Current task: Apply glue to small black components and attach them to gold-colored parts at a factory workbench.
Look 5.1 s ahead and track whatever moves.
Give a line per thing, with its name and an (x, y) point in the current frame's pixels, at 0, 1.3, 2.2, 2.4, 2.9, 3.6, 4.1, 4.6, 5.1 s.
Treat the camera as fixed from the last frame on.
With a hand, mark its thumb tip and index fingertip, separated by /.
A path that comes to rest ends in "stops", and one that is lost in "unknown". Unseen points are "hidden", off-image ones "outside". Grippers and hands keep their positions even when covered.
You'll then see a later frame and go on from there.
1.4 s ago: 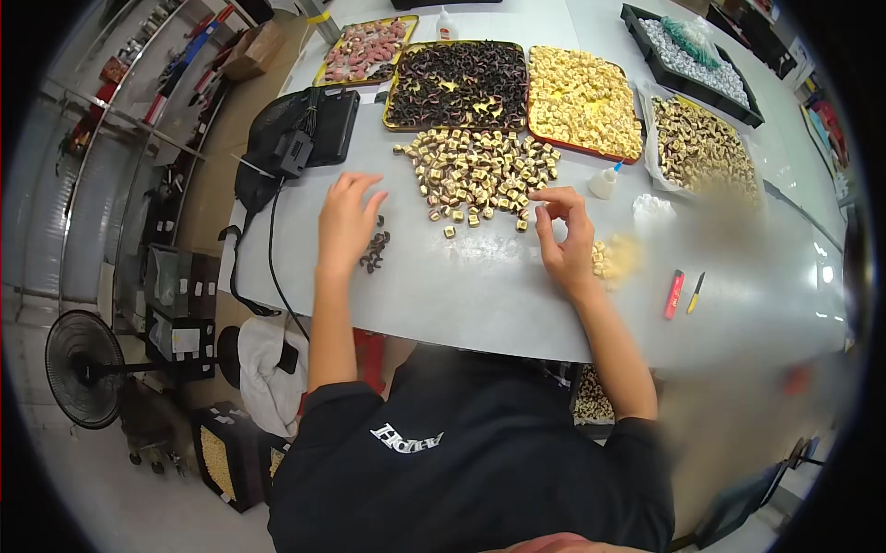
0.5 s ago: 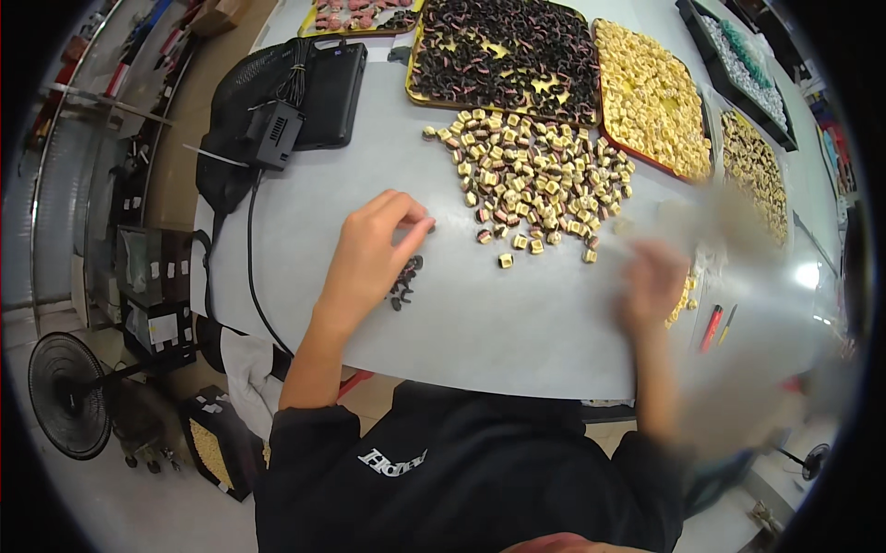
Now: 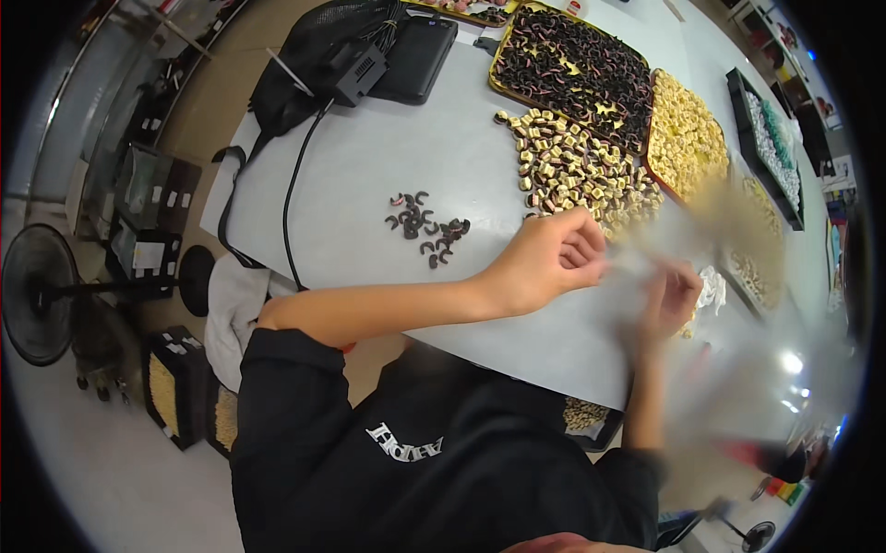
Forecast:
translucent glue bottle with blue nozzle: (693, 246) (693, 246) (689, 261) (681, 278) (673, 285) (679, 289) (683, 292) (682, 292) (731, 267)
small black C-shaped component: hidden (595, 270) (587, 295) (585, 304) (581, 311) (585, 312) (585, 313) (583, 311) (586, 295)
left hand: (601, 267)/(596, 255) (607, 282)/(607, 273) (605, 313)/(604, 293) (604, 318)/(600, 297) (591, 324)/(600, 304) (604, 329)/(598, 306) (603, 329)/(598, 305) (595, 328)/(603, 307) (598, 311)/(602, 296)
right hand: (658, 271)/(669, 264) (698, 280)/(710, 273) (707, 263)/(688, 238) (709, 279)/(681, 262) (694, 285)/(672, 277) (706, 295)/(676, 274) (705, 302)/(680, 276) (703, 305)/(680, 277) (744, 282)/(748, 262)

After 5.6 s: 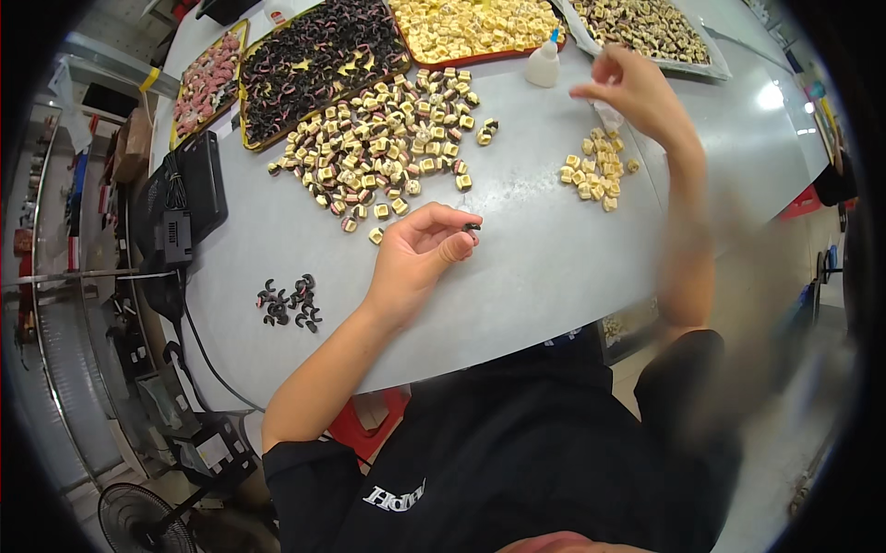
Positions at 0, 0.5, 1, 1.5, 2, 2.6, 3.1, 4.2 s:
small black C-shaped component: (471, 228) (441, 217) (448, 229) (447, 229) (448, 236) (490, 134) (519, 65) (519, 65)
small pale gold part: hidden (546, 108) (458, 224) (458, 227) (457, 235) (494, 133) (519, 63) (519, 63)
left hand: (469, 238)/(476, 221) (459, 232)/(438, 206) (462, 244)/(441, 214) (466, 241)/(451, 204) (465, 239)/(461, 214) (306, 251)/(290, 225) (312, 258)/(305, 249) (314, 249)/(308, 243)
right hand: (584, 76)/(604, 64) (562, 122)/(563, 107) (468, 223)/(461, 187) (465, 230)/(457, 191) (462, 233)/(476, 188) (519, 96)/(527, 59) (539, 66)/(567, 40) (538, 56)/(539, 44)

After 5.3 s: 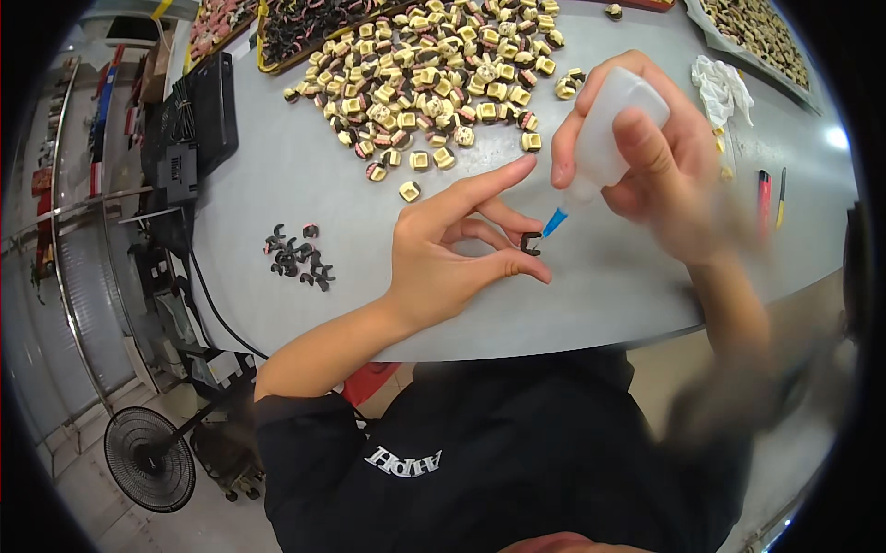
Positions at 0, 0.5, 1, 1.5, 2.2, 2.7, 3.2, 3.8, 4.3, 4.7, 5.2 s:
translucent glue bottle with blue nozzle: (611, 127) (600, 151) (600, 150) (604, 149) (683, 31) (655, 35) stops
small black C-shaped component: (530, 243) (532, 246) (534, 247) (532, 248) (520, 235) (517, 221) (511, 209) (496, 197) (492, 187) (500, 197) (520, 200)
small pale gold part: hidden hidden hidden hidden hidden hidden (665, 125) (536, 164) (512, 179) (514, 195) (529, 200)
left hand: (538, 263)/(530, 166) (533, 265)/(534, 181) (534, 264)/(533, 185) (539, 271)/(537, 185) (530, 263)/(521, 177) (535, 260)/(530, 186) (532, 248)/(523, 178) (521, 233)/(494, 173) (512, 218)/(476, 172) (511, 227)/(484, 193) (513, 226)/(510, 188)
right hand: (643, 101)/(581, 105) (610, 130)/(573, 118) (609, 130)/(573, 119) (611, 136)/(581, 125) (661, 57)/(657, 29) (664, 37)/(687, 18) (684, 139)/(694, 132) (555, 205)/(541, 186) (519, 199)/(510, 170) (514, 218)/(494, 185) (526, 226)/(522, 151)

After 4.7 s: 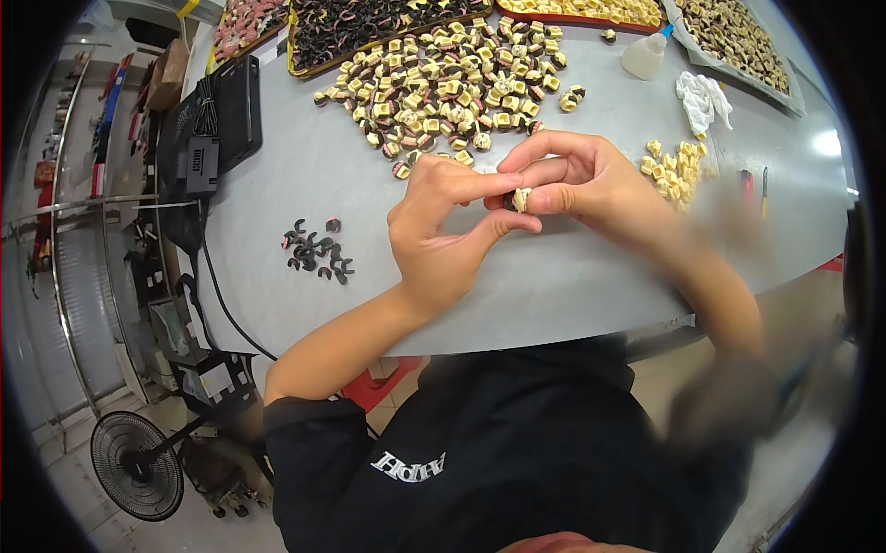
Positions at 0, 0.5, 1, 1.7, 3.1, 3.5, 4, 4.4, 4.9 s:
small black C-shaped component: (509, 200) (528, 204) (527, 213) (574, 131) stops
small black C-shaped component: hidden hidden hidden hidden hidden hidden (373, 214) (503, 199) (472, 190)
small black C-shaped component: hidden hidden hidden hidden hidden hidden (376, 220) (511, 200) (527, 176)
small pale gold part: (522, 199) (536, 204) (535, 213) (573, 126) stops
left hand: (524, 220)/(504, 184) (526, 219)/(525, 181) (529, 221)/(542, 192) (313, 224)/(305, 205) (356, 223)/(347, 193) (304, 246)/(292, 213) (376, 232)/(363, 205) (506, 207)/(498, 191) (475, 202)/(446, 186)
right hand: (530, 205)/(511, 179) (541, 210)/(534, 151) (541, 216)/(534, 155) (645, 61)/(649, 46) (644, 43)/(667, 37) (648, 36)/(671, 33) (628, 83)/(646, 59) (519, 207)/(517, 162) (534, 194)/(535, 162)

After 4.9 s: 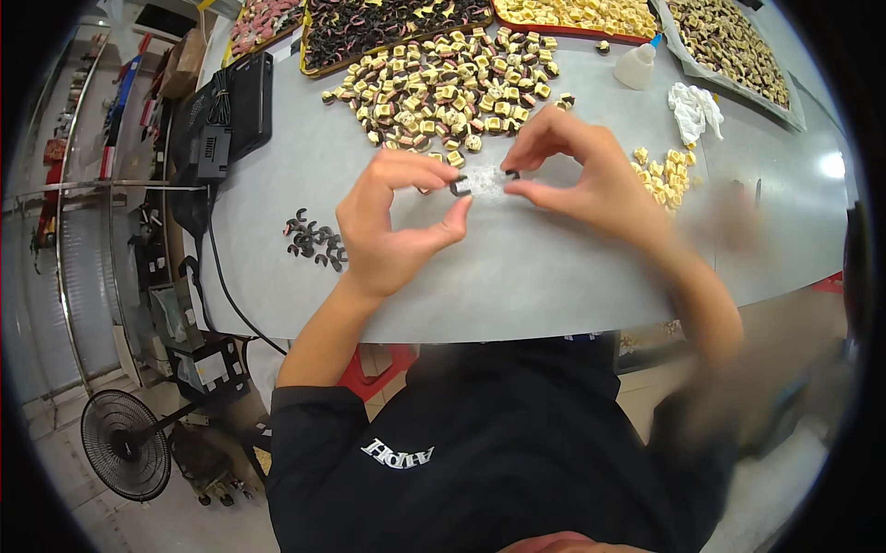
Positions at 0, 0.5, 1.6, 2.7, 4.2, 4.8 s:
translucent glue bottle with blue nozzle: (635, 66) (635, 66) (590, 114) (574, 139) (622, 90) (641, 78)
small black C-shaped component: (460, 187) (461, 176) (495, 204) (505, 218) (510, 216) (491, 203)
small black C-shaped component: (511, 176) (502, 209) stops
left hand: (463, 198)/(435, 181) (462, 195)/(445, 169) (488, 206)/(470, 193) (494, 214)/(477, 204) (500, 214)/(479, 199) (481, 202)/(464, 190)
right hand: (520, 194)/(521, 164) (642, 56)/(689, 45) (619, 92)/(577, 96) (577, 120)/(562, 125) (596, 127)/(598, 103) (651, 77)/(665, 56)

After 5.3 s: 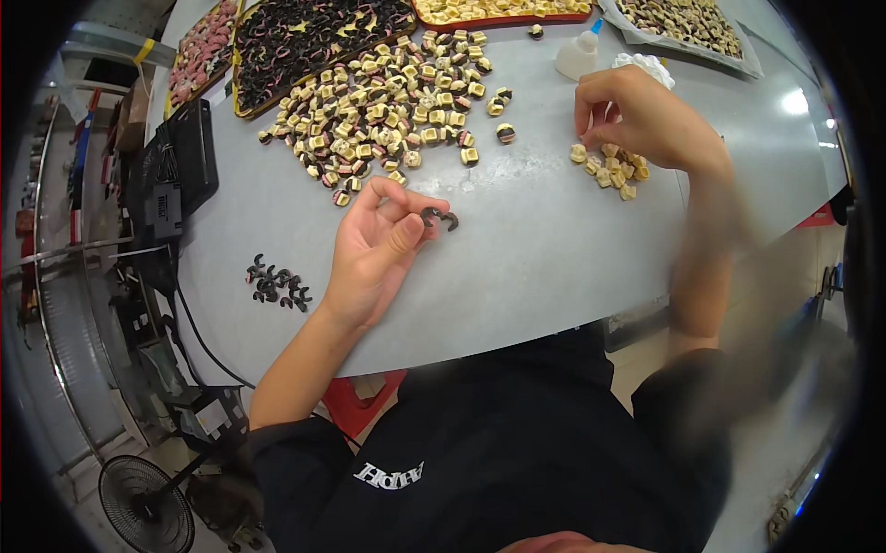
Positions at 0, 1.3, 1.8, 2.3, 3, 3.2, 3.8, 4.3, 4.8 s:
translucent glue bottle with blue nozzle: (579, 54) (579, 54) (579, 54) (579, 54) (579, 54) (579, 54) (579, 54) (584, 53) (572, 36)
small black C-shaped component: (431, 214) (425, 236) (441, 249) (443, 249) (451, 283) (452, 285) hidden hidden hidden
small black C-shaped component: (451, 221) (451, 221) (451, 221) (451, 221) (451, 221) (451, 221) (451, 221) (441, 231) (418, 224)
small pale gold part: hidden (438, 234) (448, 254) (450, 250) (459, 282) (460, 284) hidden hidden hidden
left hand: (415, 219)/(399, 206) (426, 242)/(399, 237) (444, 248)/(436, 219) (450, 254)/(443, 216) (462, 275)/(466, 252) (459, 272)/(467, 255) (451, 223)/(453, 194) (452, 234)/(445, 221) (407, 221)/(425, 205)
right hand: (597, 139)/(593, 128) (446, 237)/(416, 230) (458, 257)/(429, 239) (451, 251)/(442, 247) (466, 288)/(444, 268) (463, 297)/(445, 262) (480, 106)/(477, 74) (568, 45)/(597, 18) (576, 29)/(589, 13)

